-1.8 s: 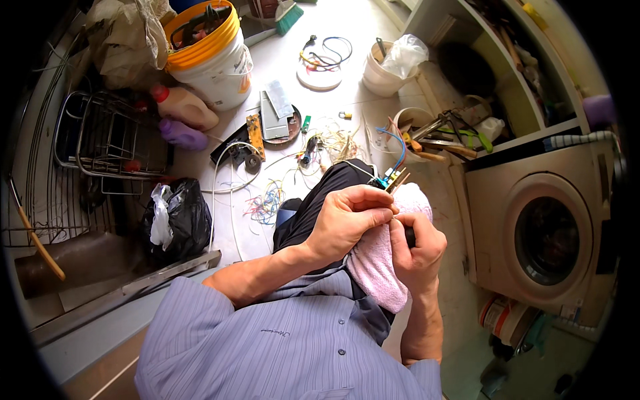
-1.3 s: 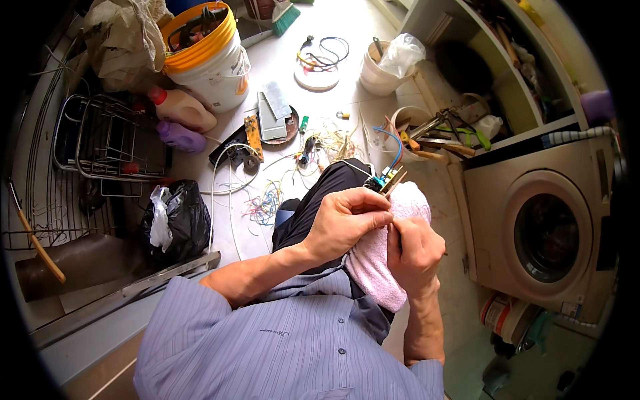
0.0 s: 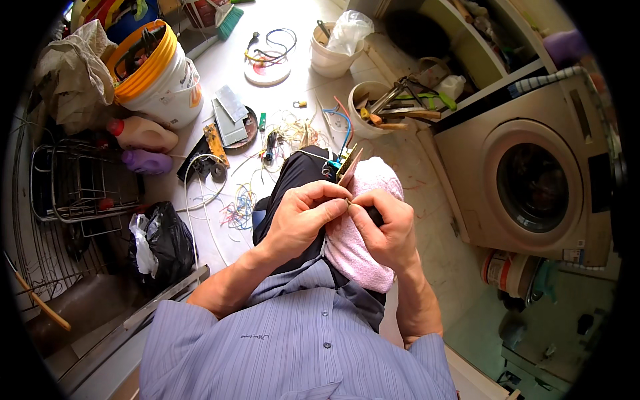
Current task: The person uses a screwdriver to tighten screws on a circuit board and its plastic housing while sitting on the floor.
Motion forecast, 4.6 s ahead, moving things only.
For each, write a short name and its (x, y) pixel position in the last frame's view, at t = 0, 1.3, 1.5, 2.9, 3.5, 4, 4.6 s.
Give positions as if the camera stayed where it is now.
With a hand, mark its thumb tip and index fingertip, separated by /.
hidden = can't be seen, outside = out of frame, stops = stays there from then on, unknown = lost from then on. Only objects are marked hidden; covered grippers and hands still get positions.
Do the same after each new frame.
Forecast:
green circuit board with wires: (343, 166) (341, 169) (341, 169) (331, 166) (318, 152) (323, 106) (319, 141)
orange rectangular plastic plate: (351, 169) (347, 180) (347, 180) (357, 199) (415, 202) (466, 155) (395, 144)
black-handled screwdriver: (376, 217) (387, 219) (384, 222) (386, 182) (446, 240) (507, 197) (436, 177)
left hand: (342, 204)/(347, 197) (247, 146)/(250, 147) (260, 150)/(262, 149) (319, 151)/(327, 143) (285, 122)/(298, 125) (294, 80)/(300, 86) (292, 102)/(303, 109)
right hand: (355, 208)/(357, 205) (377, 197)/(374, 200) (374, 197)/(371, 201) (375, 178)/(376, 171) (451, 205)/(447, 190) (498, 177)/(506, 162) (432, 149)/(432, 138)

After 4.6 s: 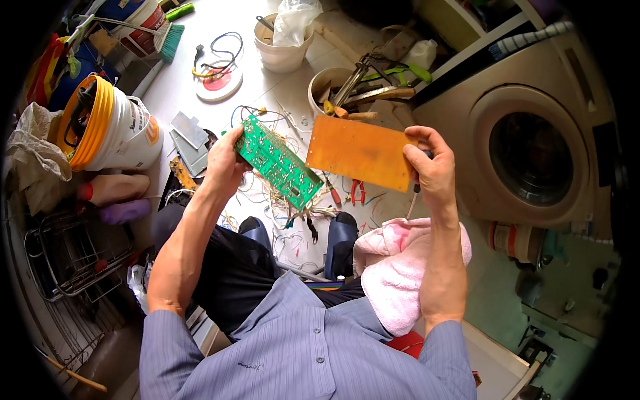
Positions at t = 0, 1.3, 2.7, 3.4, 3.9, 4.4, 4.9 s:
green circuit board with wires: (278, 162) (295, 189) (295, 179) (296, 169) (299, 163) (291, 155) (278, 156)
orange rectangular plastic plate: (361, 152) (324, 147) (312, 154) (304, 69) (279, 29) outside outside
black-handled screwdriver: (418, 180) (390, 169) (377, 171) (348, 168) (319, 165) (271, 148) (259, 150)
left hand: (238, 126)/(253, 130) (274, 135)/(290, 144) (267, 127)/(282, 135) (278, 123)/(292, 129) (274, 121)/(286, 126) (255, 112)/(269, 122) (238, 111)/(256, 117)
right hand: (408, 147)/(407, 133) (375, 161)/(371, 153) (360, 168)/(352, 155) (346, 113)/(340, 114) (314, 91)/(307, 84) (248, 57)/(243, 49) (237, 53)/(229, 46)

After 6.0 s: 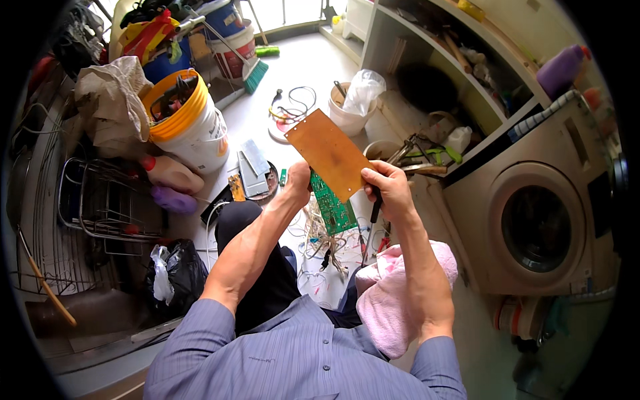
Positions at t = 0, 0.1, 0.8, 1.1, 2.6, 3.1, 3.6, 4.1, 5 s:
green circuit board with wires: (331, 200) (336, 206) (342, 215) (341, 216) (342, 219) (344, 203) stops
orange rectangular plastic plate: (331, 154) (333, 162) (347, 160) (346, 158) (345, 158) (336, 153) (333, 160) (332, 164) (338, 164)
black-handled screwdriver: (374, 216) (377, 222) (386, 224) (385, 221) (387, 220) (388, 211) (389, 202) (380, 221) (381, 221)
left hand: (316, 154)/(324, 156) (319, 156)/(326, 157) (331, 165)/(337, 166) (330, 166)/(337, 169) (328, 167)/(341, 171) (329, 160)/(335, 168) (332, 153)/(342, 165) (331, 153)/(344, 168) (332, 154)/(347, 168)
right hand: (364, 171)/(360, 169) (366, 177)/(362, 177) (374, 190)/(371, 190) (376, 188)/(371, 191) (374, 190)/(370, 196) (378, 191)/(373, 182) (370, 195)/(371, 186) (373, 193)/(368, 190) (376, 189)/(366, 190)

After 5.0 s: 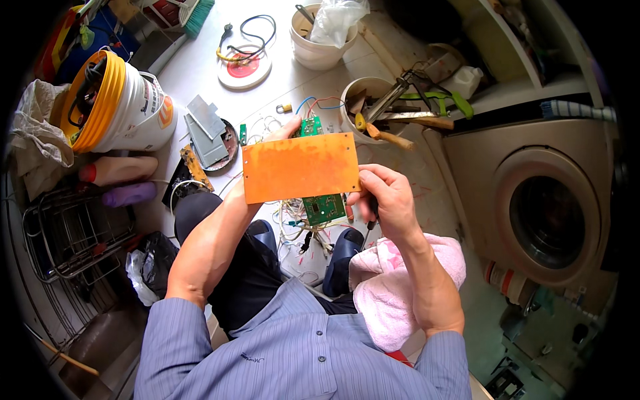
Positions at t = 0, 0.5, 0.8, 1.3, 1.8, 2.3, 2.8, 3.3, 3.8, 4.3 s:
green circuit board with wires: (320, 187) (321, 187) (320, 188) (314, 166) (296, 153) (272, 150) (298, 172) (301, 178) (289, 198) (296, 197)
orange rectangular plastic plate: (301, 167) (301, 169) (300, 168) (513, 137) (465, 268) (384, 331) (387, 341) hidden hidden hidden
black-handled screwdriver: (372, 220) (370, 223) (369, 224) (467, 196) (380, 317) (351, 344) (419, 314) (339, 187) hidden hidden
left hand: (295, 117)/(319, 134) (299, 119)/(318, 138) (295, 121)/(314, 137) (295, 115)/(308, 125) (284, 104)/(299, 115) (271, 107)/(284, 117) (295, 119)/(304, 130) (278, 123)/(300, 129) (265, 137)/(287, 145) (271, 141)/(292, 148)
right hand: (364, 173)/(349, 172) (361, 179)/(349, 178) (359, 180)/(347, 181) (502, 165)/(495, 164) (461, 278)/(456, 279) (376, 335)/(373, 334) (441, 289)/(438, 289) (346, 189)/(346, 178) (296, 200)/(307, 199) (307, 200)/(310, 201)

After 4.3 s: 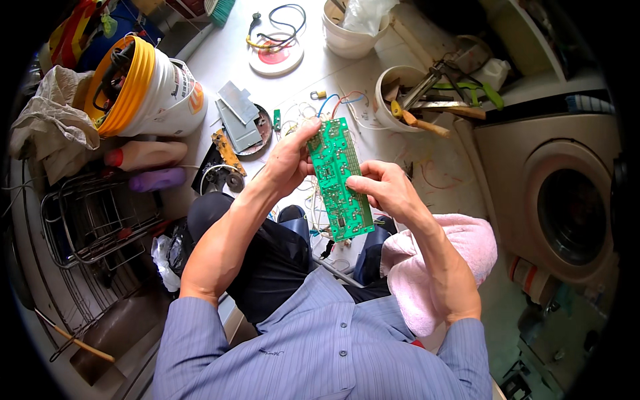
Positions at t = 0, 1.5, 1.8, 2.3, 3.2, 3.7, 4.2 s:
green circuit board with wires: (340, 179) (372, 218) (378, 247) (349, 250) (334, 262) (347, 251) (344, 251)
black-handled screwdriver: hidden (475, 226) (481, 292) (406, 310) (373, 307) (360, 311) (367, 298)
left hand: (316, 121)/(336, 130) (344, 187)/(352, 181) (347, 237)/(359, 203) (319, 249)/(326, 213) (307, 250)/(303, 205) (332, 240)/(317, 215) (326, 238)/(322, 214)
right hand: (351, 182)/(353, 184) (510, 189)/(504, 176) (559, 304)/(557, 293) (474, 312)/(476, 292) (396, 304)/(412, 297) (382, 313)/(392, 324) (386, 301)/(408, 302)

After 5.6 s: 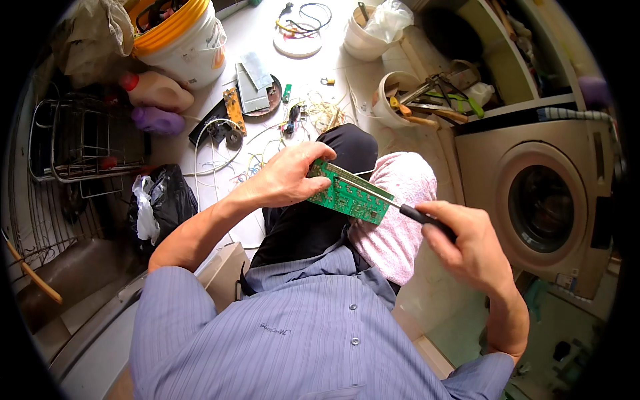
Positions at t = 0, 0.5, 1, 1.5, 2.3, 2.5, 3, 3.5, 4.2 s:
black-handled screwdriver: (401, 207) (405, 226) (409, 236) (402, 243) (405, 234) (403, 234) (401, 229) (413, 235) (406, 227)
left hand: (326, 178)/(327, 157) (334, 196)/(323, 180) (343, 204)/(330, 188) (342, 205)/(328, 191) (347, 210)/(362, 181) (367, 260)/(385, 235) (277, 143)/(277, 107) (391, 235)/(402, 219) (389, 227)/(397, 211)
right hand: (430, 229)/(424, 210) (428, 248)/(413, 222) (430, 253)/(415, 237) (420, 261)/(413, 242) (425, 254)/(421, 231) (427, 253)/(424, 234) (422, 247)/(425, 248) (432, 247)/(442, 238) (428, 243)/(448, 230)

